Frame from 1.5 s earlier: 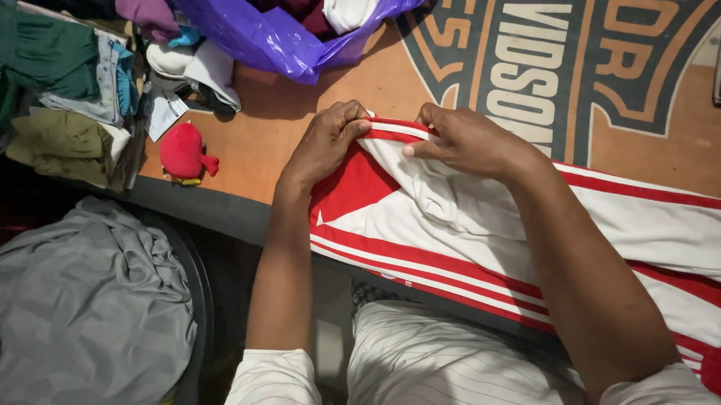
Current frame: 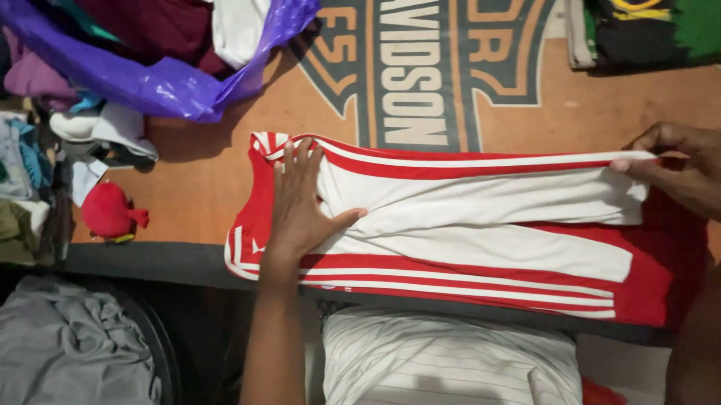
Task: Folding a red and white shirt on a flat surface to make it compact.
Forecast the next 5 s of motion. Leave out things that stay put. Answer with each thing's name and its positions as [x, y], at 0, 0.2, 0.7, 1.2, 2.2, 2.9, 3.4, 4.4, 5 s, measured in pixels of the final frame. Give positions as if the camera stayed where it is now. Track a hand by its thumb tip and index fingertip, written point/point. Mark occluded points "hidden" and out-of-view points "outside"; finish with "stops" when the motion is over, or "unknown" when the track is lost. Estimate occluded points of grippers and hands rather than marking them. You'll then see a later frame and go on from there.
left hand: [363, 211]/[316, 144] [361, 214]/[319, 143] [362, 207]/[319, 142] [375, 185]/[345, 141] [506, 252]/[498, 166] [375, 196]/[368, 161] [288, 146]/[282, 143] [395, 212]/[360, 141] [567, 336]/[616, 255]
right hand: [616, 163]/[633, 163] [621, 160]/[635, 152] [671, 167]/[674, 132] [627, 189]/[644, 160] [613, 237]/[631, 175] [586, 243]/[602, 184] [358, 233]/[356, 212] [513, 199]/[515, 169] [658, 180]/[677, 144]

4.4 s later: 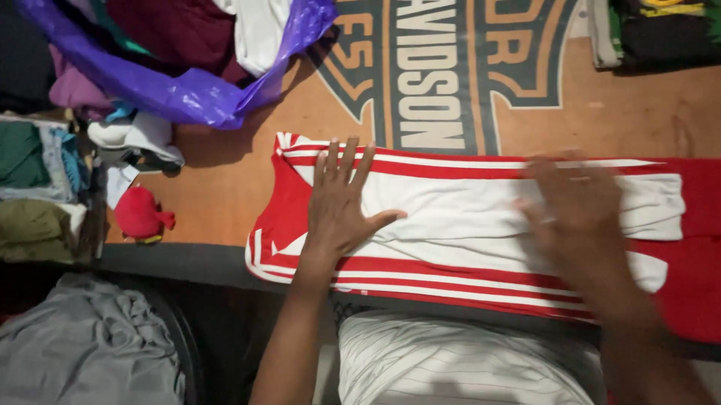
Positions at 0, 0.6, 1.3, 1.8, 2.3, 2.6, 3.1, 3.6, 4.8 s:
red and white shirt: [490, 231] [476, 233] [466, 230] [466, 228] [411, 221] [339, 219] [334, 220] [344, 212] [353, 206]
left hand: [406, 215]/[371, 145] [584, 343]/[635, 260] [647, 291]/[686, 280] [655, 301]/[651, 278] [487, 271]/[474, 246] [301, 247]/[307, 229] [266, 263]/[233, 251] [283, 266]/[208, 268] [449, 236]/[454, 183]
right hand: [525, 202]/[527, 172] [682, 182]/[703, 145] [690, 208]/[678, 181] unknown

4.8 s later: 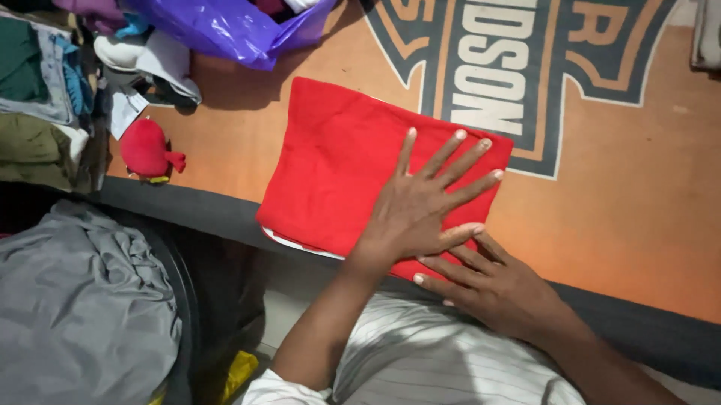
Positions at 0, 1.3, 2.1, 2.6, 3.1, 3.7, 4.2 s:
red and white shirt: [383, 180] [382, 192] [384, 187] [383, 207] [485, 79] [484, 142] [482, 151]
left hand: [483, 229]/[503, 173] [402, 213]/[341, 141] [369, 128]/[361, 82] [344, 151]/[346, 114] [327, 114]/[332, 97] [388, 200]/[387, 215] [400, 232]/[380, 219]
right hand: [445, 301]/[417, 277] [367, 157]/[357, 110] [402, 166]/[401, 113] [461, 184]/[471, 160] [660, 178]/[643, 145] [558, 233]/[563, 227] [558, 242]/[566, 237]

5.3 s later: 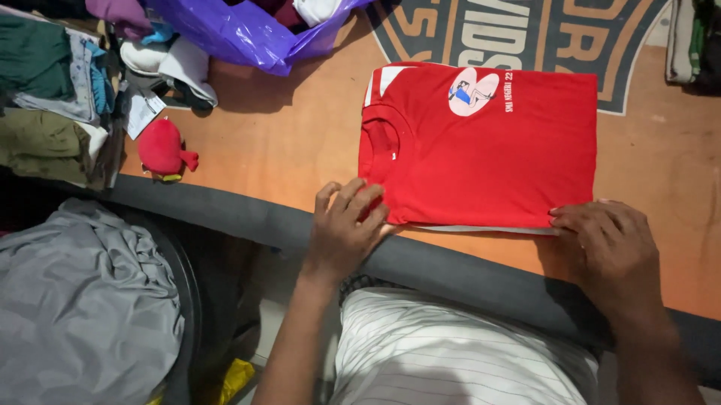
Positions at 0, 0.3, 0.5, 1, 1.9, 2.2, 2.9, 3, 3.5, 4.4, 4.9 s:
red and white shirt: [479, 149] [477, 149] [477, 150] [484, 146] [478, 147] [474, 151] [510, 130] [546, 120] [517, 151] [516, 137] [508, 136]
left hand: [392, 217]/[380, 207] [364, 209]/[374, 213] [363, 209]/[364, 221] [412, 190]/[429, 154] [467, 106]/[434, 62] [462, 248]/[472, 163] [418, 160]/[443, 155] [430, 148]/[467, 139] [416, 81]/[412, 47] [480, 57]/[434, 28] [441, 41]/[405, 10]
right hand: [570, 222]/[559, 223] [563, 227]/[566, 221] [566, 228]/[567, 226] [543, 211]/[555, 185] [545, 101]/[564, 60] [463, 107]/[475, 70] [556, 95]/[571, 55] [626, 104]/[663, 51] [603, 87]/[635, 61] [575, 47]/[600, 16] [568, 49]/[615, 4]

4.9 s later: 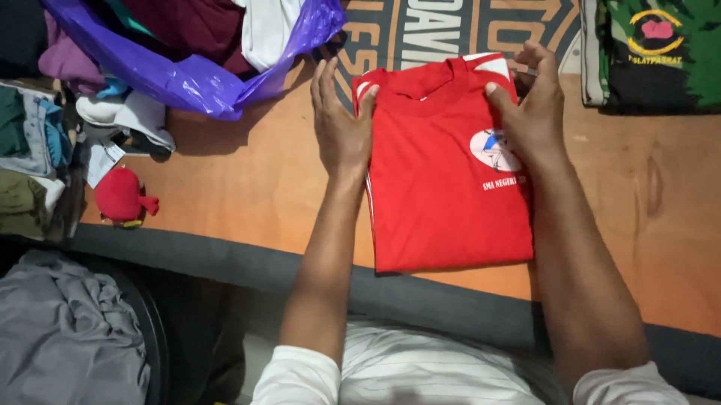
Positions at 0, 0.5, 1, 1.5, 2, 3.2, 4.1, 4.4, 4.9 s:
red and white shirt: [446, 166] [446, 168] [445, 170] [435, 166] [438, 165] [437, 167] [455, 176] [568, 162] [716, 16]
left hand: [374, 85]/[339, 61] [459, 160]/[427, 104] [384, 84]/[368, 81] [371, 94]/[329, 55] [453, 129]/[420, 64] [445, 276]/[454, 192] [408, 137]/[359, 111] [536, 137]/[529, 84] outside
right hand: [489, 86]/[522, 47] [477, 89]/[494, 53] [492, 70]/[501, 77] [495, 63]/[496, 62] [489, 52]/[489, 54] [462, 250]/[458, 188] [499, 131]/[525, 105] [626, 136]/[674, 87] outside

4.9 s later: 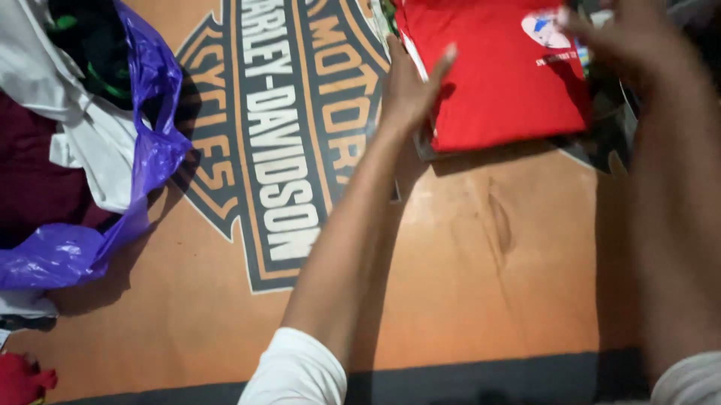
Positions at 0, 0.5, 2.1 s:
left hand: [455, 49]/[387, 34] [461, 126]/[391, 94] [469, 35]/outside
right hand: [557, 20]/outside [543, 105]/[582, 93] unknown

